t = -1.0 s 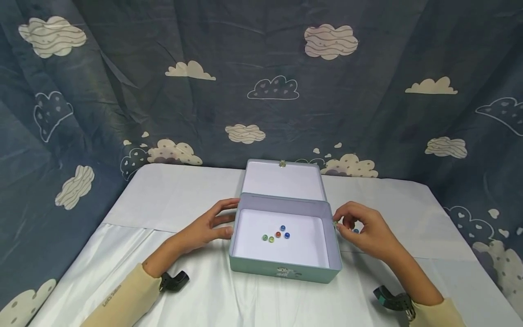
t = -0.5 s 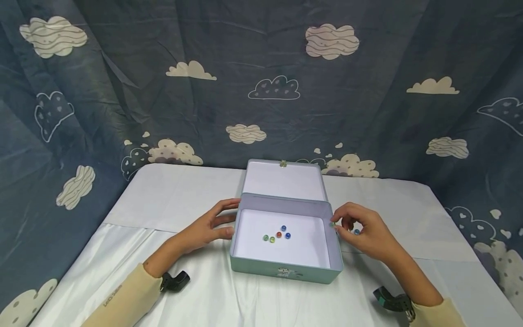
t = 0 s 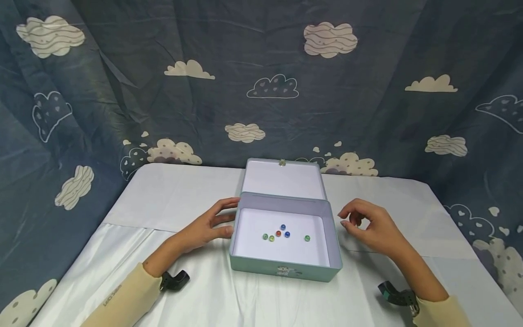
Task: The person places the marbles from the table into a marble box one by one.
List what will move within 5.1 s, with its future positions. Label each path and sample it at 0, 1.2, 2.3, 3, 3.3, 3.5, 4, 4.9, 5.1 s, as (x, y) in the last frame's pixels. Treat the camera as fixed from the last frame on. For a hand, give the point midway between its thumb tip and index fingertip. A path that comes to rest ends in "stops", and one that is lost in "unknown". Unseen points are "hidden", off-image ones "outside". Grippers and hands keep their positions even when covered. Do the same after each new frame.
light blue glass marble: hidden (356, 230) (350, 223) (339, 221) (336, 223) (333, 223) (286, 227) stops
right hand: (348, 219) (362, 227) (354, 221) (344, 221) (341, 221) (339, 222) (344, 221) (368, 220) (369, 224)

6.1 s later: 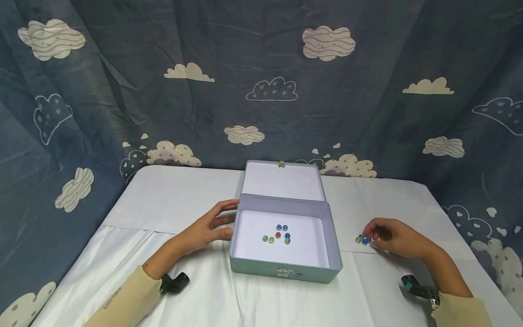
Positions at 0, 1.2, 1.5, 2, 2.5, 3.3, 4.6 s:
blue glass marble: (369, 240) (356, 226) (350, 225) (338, 227) (336, 230) (291, 240) (291, 240)
right hand: (372, 239) (362, 226) (355, 225) (345, 226) (342, 228) (346, 226) (372, 237)

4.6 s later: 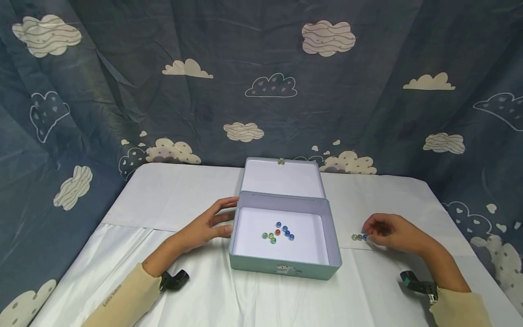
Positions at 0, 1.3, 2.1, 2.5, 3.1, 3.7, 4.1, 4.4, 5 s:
dark blue glass marble: (365, 237) (356, 219) (336, 221) (333, 221) (290, 233) stops
right hand: (371, 234) (361, 219) (343, 221) (342, 221) (341, 221) (348, 218) (363, 219) (365, 234) (364, 236)

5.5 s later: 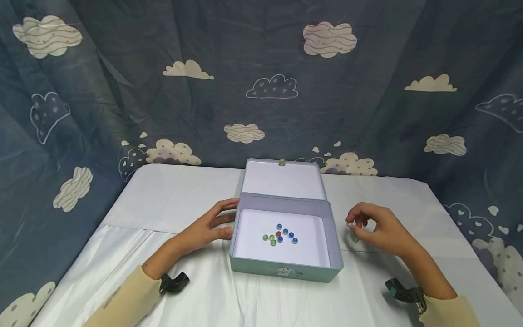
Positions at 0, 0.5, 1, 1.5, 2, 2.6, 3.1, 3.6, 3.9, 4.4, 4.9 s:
brownish glass marble: (349, 223) (337, 223) (334, 221) (296, 233) stops
pale green glass marble: (355, 239) (355, 239) (355, 239) (355, 239) (355, 239) (355, 239) (355, 239) (356, 236) (355, 235) (349, 228) (343, 222)
right hand: (355, 223) (343, 222) (341, 221) (342, 221) (347, 220) (359, 220) (359, 229) (359, 236) (360, 234) (356, 227) (348, 222)

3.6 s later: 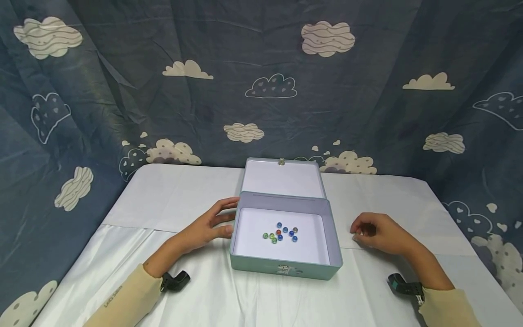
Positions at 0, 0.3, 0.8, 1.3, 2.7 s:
pale green glass marble: (355, 234) (354, 233) (349, 226) (343, 221) (305, 238)
right hand: (358, 234) (359, 232) (355, 225) (348, 220) (338, 222)

